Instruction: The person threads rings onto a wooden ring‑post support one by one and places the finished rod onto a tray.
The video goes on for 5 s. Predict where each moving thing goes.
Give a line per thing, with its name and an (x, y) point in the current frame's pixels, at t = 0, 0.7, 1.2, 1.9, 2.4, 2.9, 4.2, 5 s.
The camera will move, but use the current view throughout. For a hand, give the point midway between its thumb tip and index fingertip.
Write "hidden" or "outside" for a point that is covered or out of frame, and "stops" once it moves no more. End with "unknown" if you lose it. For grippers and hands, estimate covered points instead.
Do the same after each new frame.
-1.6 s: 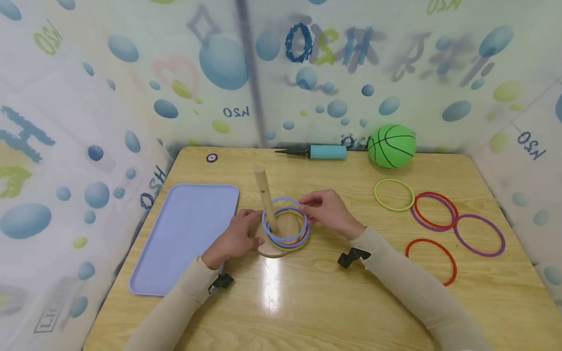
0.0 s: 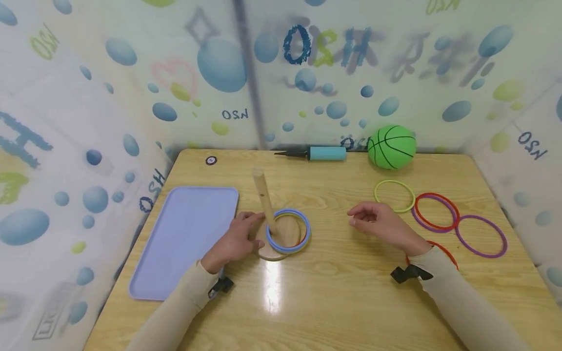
red plastic ring: (432, 263) (432, 263) (432, 263) (416, 256) (398, 238) (374, 220) (284, 185) (282, 203)
right hand: (345, 218) (412, 224) (423, 238) (419, 239) (411, 226) (386, 211) (304, 174) (295, 194)

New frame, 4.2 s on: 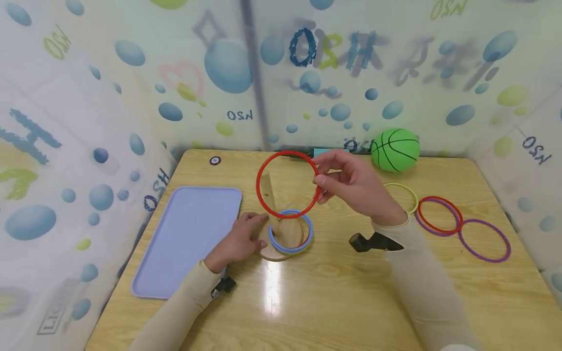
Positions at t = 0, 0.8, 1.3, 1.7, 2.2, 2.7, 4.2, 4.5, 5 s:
red plastic ring: (289, 184) (286, 203) (291, 226) stops
yellow plastic ring: (399, 199) (399, 199) (399, 199) (399, 199) (399, 199) (399, 199) (392, 202) (390, 203) (380, 197)
right hand: (309, 174) (299, 195) (302, 214) (304, 219) (312, 221) (348, 211) (402, 195) (400, 195) (392, 189)

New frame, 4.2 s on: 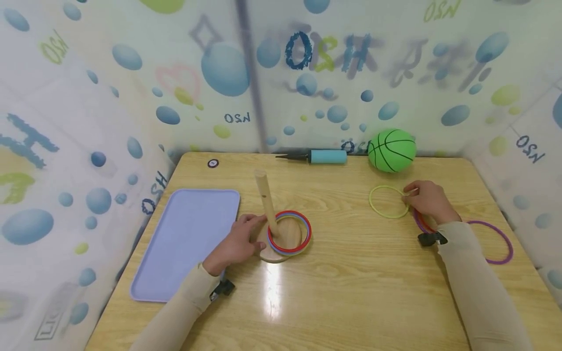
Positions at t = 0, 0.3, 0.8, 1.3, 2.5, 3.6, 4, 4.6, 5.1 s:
yellow plastic ring: (389, 202) (387, 203) (377, 197) (362, 187) (275, 181) (287, 220) (289, 228) stops
right hand: (399, 195) (397, 195) (389, 189) (377, 180) (298, 176) (301, 212) (303, 219) (305, 223) (324, 220)

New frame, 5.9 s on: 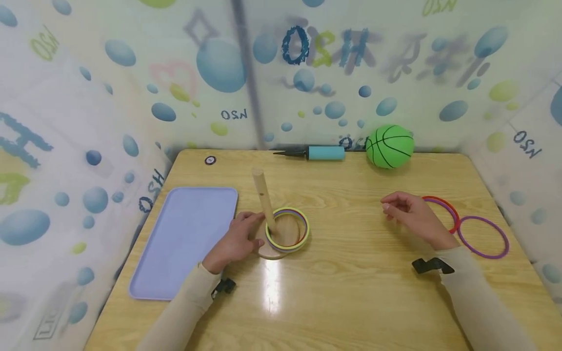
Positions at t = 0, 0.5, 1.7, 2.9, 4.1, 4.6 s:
red plastic ring: (436, 214) (436, 214) (437, 218) (394, 200) (288, 169) (271, 188)
right hand: (378, 205) (418, 197) (441, 204) (410, 195) (311, 161) (290, 180)

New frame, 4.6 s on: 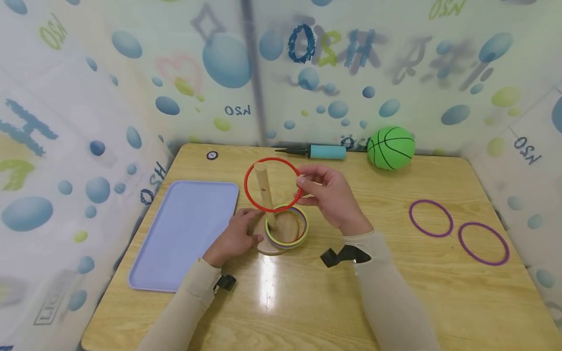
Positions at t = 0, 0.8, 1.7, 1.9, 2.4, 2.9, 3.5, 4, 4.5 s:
red plastic ring: (274, 184) (284, 212) (287, 223) stops
right hand: (292, 177) (297, 203) (299, 214) (302, 213) (320, 207) (353, 197) (404, 190) (433, 193) (430, 199)

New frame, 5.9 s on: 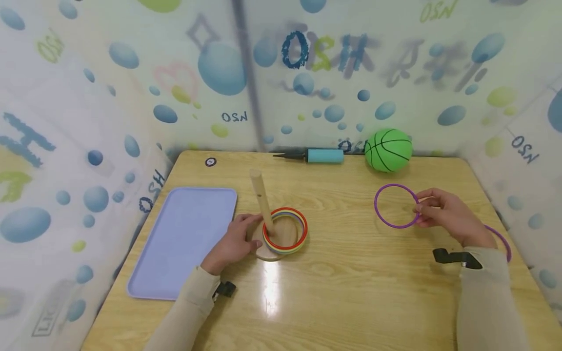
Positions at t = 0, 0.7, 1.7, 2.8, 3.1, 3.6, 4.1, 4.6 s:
purple plastic ring: (397, 206) (372, 192) (287, 166) (275, 200) (280, 213) (285, 225) stops
right hand: (410, 203) (388, 188) (310, 166) (290, 193) (293, 204) (296, 215) (297, 219) (307, 216)

